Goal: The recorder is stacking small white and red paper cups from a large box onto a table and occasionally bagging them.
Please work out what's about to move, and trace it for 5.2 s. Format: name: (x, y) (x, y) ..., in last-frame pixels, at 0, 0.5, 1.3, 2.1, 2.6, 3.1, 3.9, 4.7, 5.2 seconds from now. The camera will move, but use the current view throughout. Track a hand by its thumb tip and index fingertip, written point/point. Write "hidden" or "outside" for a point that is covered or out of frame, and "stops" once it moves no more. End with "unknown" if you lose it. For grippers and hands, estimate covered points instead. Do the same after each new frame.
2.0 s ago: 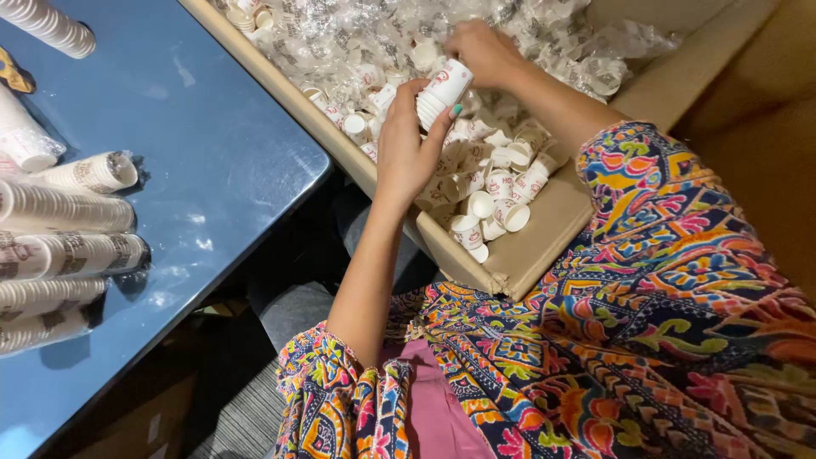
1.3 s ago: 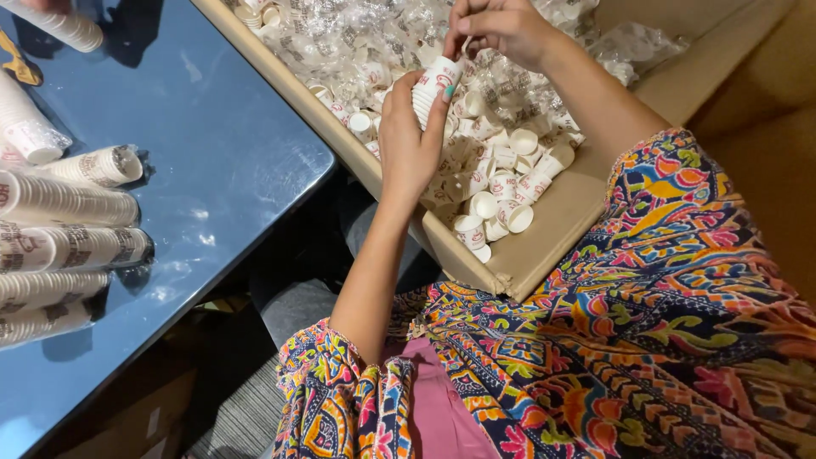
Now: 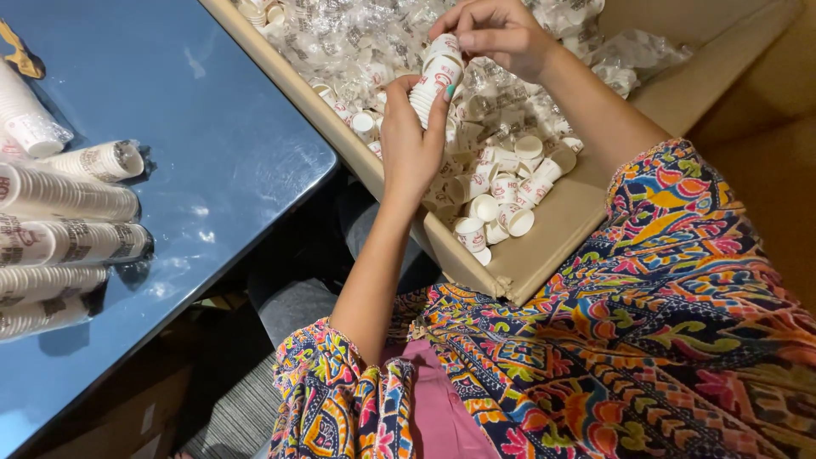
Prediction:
stack of white and red paper cups: (433, 89) (441, 89) (451, 97) (438, 90) (445, 92) (438, 86) (458, 104) (452, 86) (455, 91)
left hand: (443, 93)/(418, 79) (455, 95)/(431, 74) (463, 104)/(438, 83) (448, 95)/(423, 83) (462, 105)/(425, 74) (454, 97)/(424, 71) (469, 118)/(449, 93) (451, 87)/(441, 79) (453, 91)/(445, 84)
right hand: (467, 41)/(470, 51) (470, 32)/(457, 32) (489, 120)/(482, 113) (464, 48)/(477, 36) (479, 59)/(474, 63) (461, 154)/(455, 145) (503, 77)/(480, 38) (462, 126)/(467, 128) (465, 159)/(458, 138)

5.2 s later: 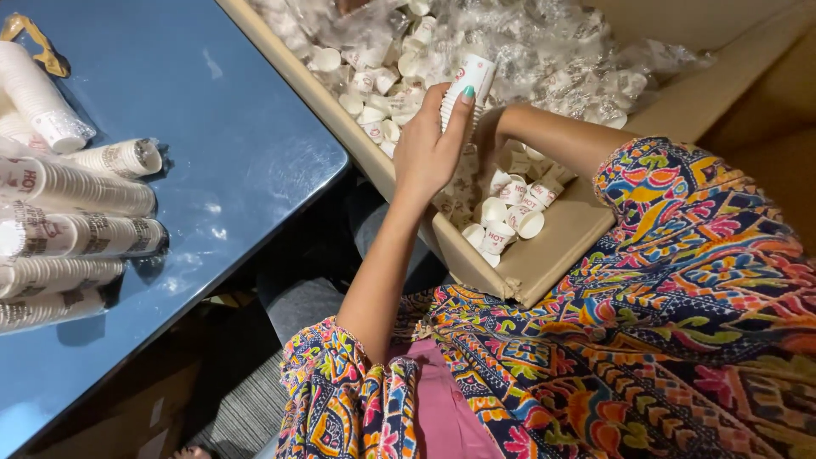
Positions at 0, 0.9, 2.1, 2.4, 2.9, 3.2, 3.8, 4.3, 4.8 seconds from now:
stack of white and red paper cups: (467, 96) (462, 92) (466, 90) (480, 102) (498, 107) (485, 94) (451, 78) (457, 85) (461, 84)
small white and red paper cup: hidden hidden (550, 57) (524, 75) hidden hidden hidden hidden hidden
small white and red paper cup: hidden hidden (523, 23) (487, 24) (483, 20) (498, 7) hidden hidden hidden
left hand: (465, 96)/(457, 89) (462, 93)/(455, 85) (466, 91)/(459, 87) (480, 107)/(466, 93) (494, 126)/(473, 96) (480, 107)/(471, 75) (449, 89)/(428, 54) (452, 94)/(439, 65) (456, 95)/(445, 66)

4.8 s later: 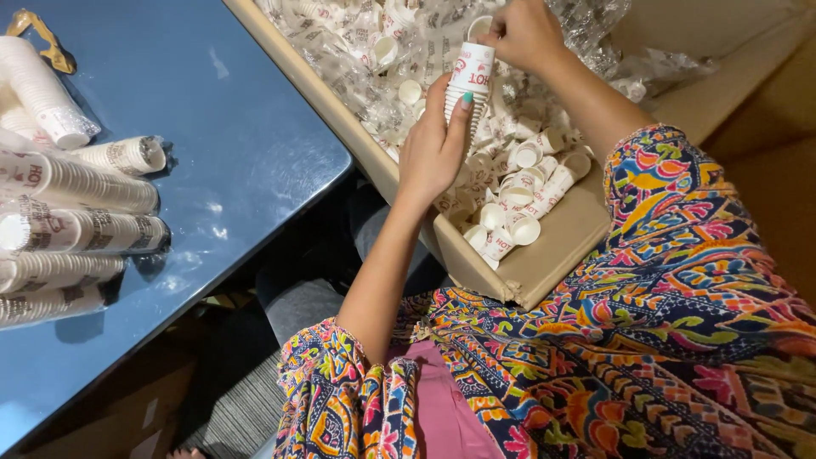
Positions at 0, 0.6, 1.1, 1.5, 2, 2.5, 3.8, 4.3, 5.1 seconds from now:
small white and red paper cup: (483, 31) (477, 35) (470, 20) hidden hidden hidden hidden hidden hidden
left hand: (463, 100)/(452, 71) (468, 101)/(456, 73) (460, 95)/(450, 70) (453, 92)/(439, 54) (454, 96)/(440, 59) (465, 98)/(456, 64) (459, 96)/(450, 50) (458, 94)/(449, 55) (454, 93)/(448, 46)
right hand: (480, 42)/(497, 36) (482, 29)/(488, 10) (490, 39)/(498, 23) outside/(480, 2) (460, 170)/(454, 163) (485, 24)/(496, 13) (459, 102)/(449, 82) (496, 35)/(485, 23) (442, 67)/(443, 65)

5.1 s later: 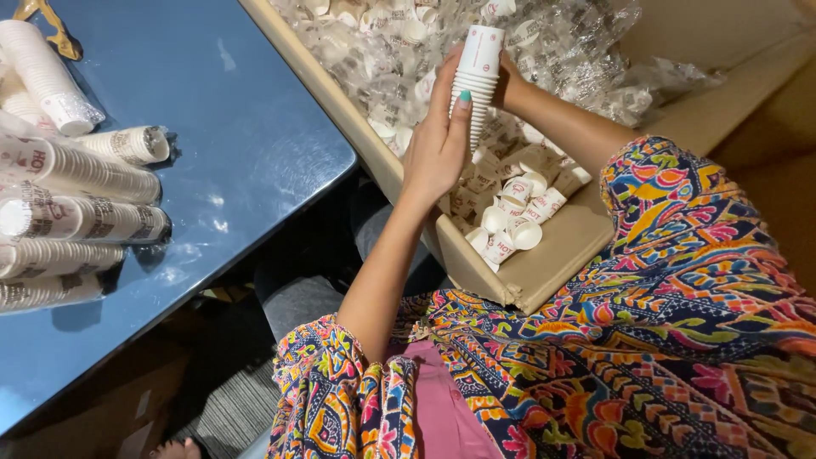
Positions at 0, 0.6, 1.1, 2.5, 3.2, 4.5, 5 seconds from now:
left hand: (462, 98)/(457, 52) (459, 95)/(441, 48) (452, 93)/(442, 47) (463, 97)/(454, 47) (465, 103)/(458, 58) stops
right hand: (449, 71)/(450, 69) (537, 7)/(510, 20) (441, 151)/(439, 147) (499, 13)/(490, 11) (447, 132)/(439, 127) (491, 168)/(448, 143) unknown

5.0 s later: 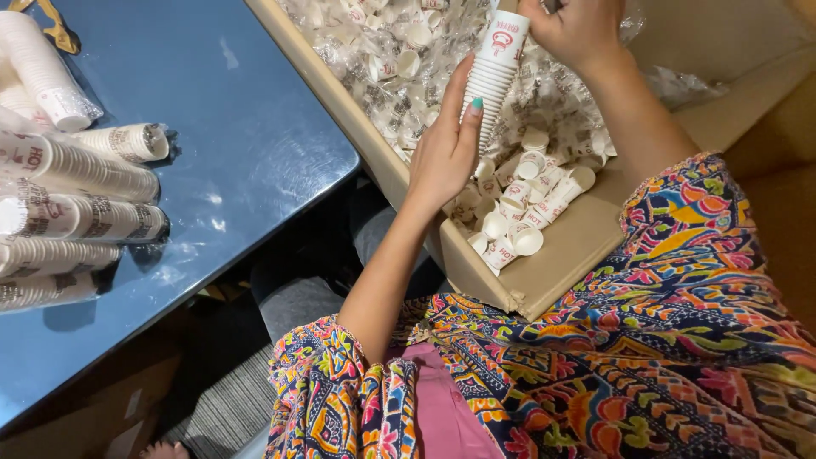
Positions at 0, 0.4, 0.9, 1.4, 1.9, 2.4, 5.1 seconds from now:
stack of white and red paper cups: (492, 77) (500, 75) (490, 81) (473, 69) (471, 69) (484, 67) (480, 68)
left hand: (474, 105)/(465, 56) (476, 107)/(469, 58) (472, 101)/(464, 55) (457, 94)/(450, 44) (455, 100)/(445, 51) (464, 101)/(458, 52) (465, 98)/(456, 48)

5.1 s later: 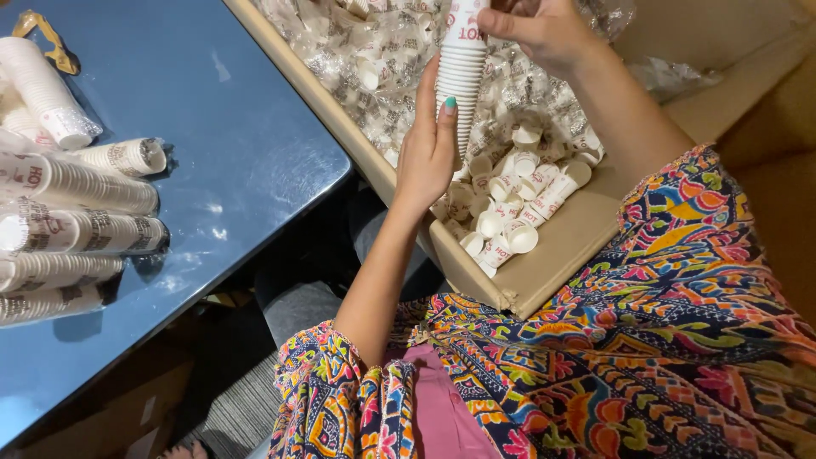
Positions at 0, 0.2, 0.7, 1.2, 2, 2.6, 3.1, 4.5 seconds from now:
stack of white and red paper cups: (459, 73) (450, 66) (223, 117) (210, 143) stops
clear plastic sleeve bag: hidden hidden (448, 77) (419, 50) (379, 80) (374, 139) (276, 199) (168, 88)
left hand: (448, 102)/(437, 54) (443, 103)/(423, 55) (268, 139)/(213, 124) (247, 153)/(191, 159) (382, 142)/(368, 125) (337, 150)/(321, 130) (283, 206)/(223, 175) (157, 118)/(173, 120)
right hand: (490, 17)/(481, 10) outside (486, 91)/(468, 73) (449, 43)/(443, 21) (405, 87)/(415, 81) (407, 121)/(415, 108) (337, 172)/(295, 175) (194, 65)/(211, 81)

